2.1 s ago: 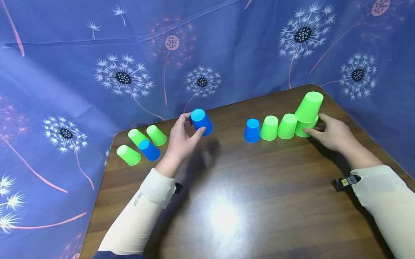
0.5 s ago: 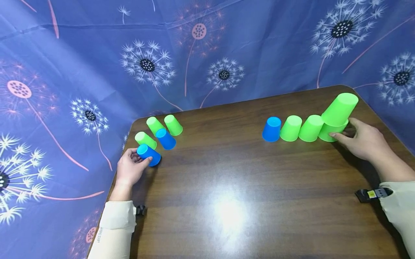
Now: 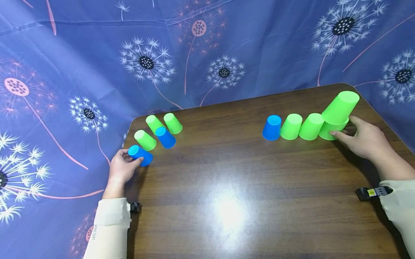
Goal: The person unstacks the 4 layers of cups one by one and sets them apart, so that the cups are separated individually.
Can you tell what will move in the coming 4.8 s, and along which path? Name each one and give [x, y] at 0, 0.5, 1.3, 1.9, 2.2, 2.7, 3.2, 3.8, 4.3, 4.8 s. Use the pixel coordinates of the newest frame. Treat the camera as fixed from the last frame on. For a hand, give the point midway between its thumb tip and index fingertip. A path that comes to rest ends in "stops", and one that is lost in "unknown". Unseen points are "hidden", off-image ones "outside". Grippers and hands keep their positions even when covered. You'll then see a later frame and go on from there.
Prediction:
blue plastic cup: [141, 155] [140, 156] [151, 162] stops
green plastic cup: [341, 107] [341, 107] [341, 107] [341, 107] [341, 107] [341, 107] [341, 107] [343, 107] [343, 110] [321, 105]
left hand: [138, 155] [137, 155] [170, 122] [234, 114] [267, 112] [308, 111] [338, 110] [353, 106] [354, 107] [331, 104]

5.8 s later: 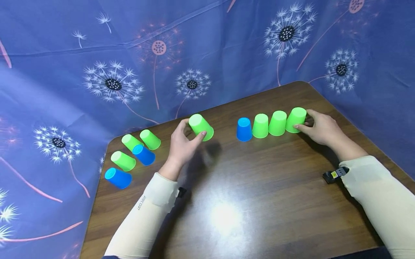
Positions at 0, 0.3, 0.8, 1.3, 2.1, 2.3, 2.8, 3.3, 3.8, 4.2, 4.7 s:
green plastic cup: [202, 127] [183, 136] [158, 153] [140, 164] [135, 170] stops
left hand: [204, 126] [186, 135] [160, 153] [141, 164] [136, 170] [136, 171] [133, 162] [170, 141] [210, 132] [228, 129] [242, 127]

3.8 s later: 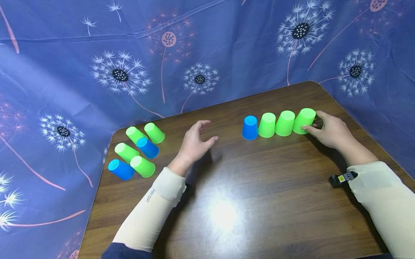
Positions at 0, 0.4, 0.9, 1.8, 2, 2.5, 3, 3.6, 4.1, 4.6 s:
blue plastic cup: [250, 127] [250, 127] [251, 128] [248, 127] [244, 127] [221, 132] [194, 144] [160, 167] [142, 179] [128, 183]
left hand: [217, 129] [235, 127] [250, 125] [254, 123] [249, 124] [225, 129] [196, 143] [163, 164] [143, 177] [129, 182]

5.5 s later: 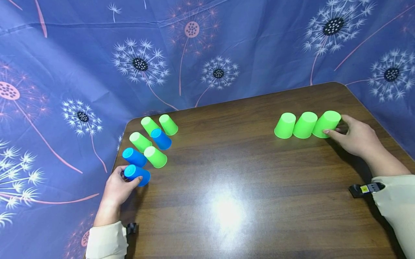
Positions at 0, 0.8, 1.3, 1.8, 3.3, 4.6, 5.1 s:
green plastic cup: [285, 125] [285, 125] [285, 125] [285, 125] [287, 125] [270, 124] [236, 131]
left hand: [137, 174] [134, 160] [176, 145] [222, 134] [288, 123] [277, 121] [241, 130]

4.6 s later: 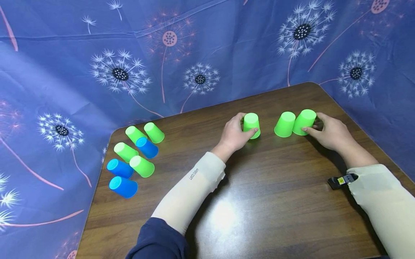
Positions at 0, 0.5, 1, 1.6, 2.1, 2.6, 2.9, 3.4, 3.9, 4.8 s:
green plastic cup: [252, 125] [219, 133] [184, 137] [168, 138] stops
left hand: [257, 122] [224, 132] [187, 135] [169, 135] [168, 136] [169, 128] [183, 121] [215, 120] [239, 120] [271, 122]

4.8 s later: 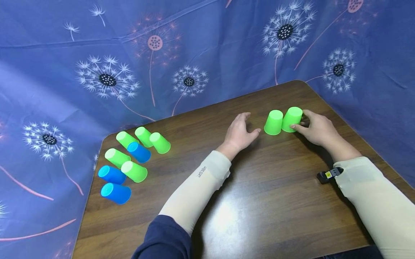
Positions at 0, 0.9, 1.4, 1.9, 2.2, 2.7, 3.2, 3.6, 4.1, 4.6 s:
green plastic cup: [274, 122] [274, 122] [276, 121] [266, 122] [258, 122] [237, 124] [217, 129] [204, 131] [187, 140] [172, 152]
left hand: [259, 121] [278, 119] [282, 119] [273, 118] [264, 118] [242, 120] [221, 125] [207, 129] [189, 137] [173, 150]

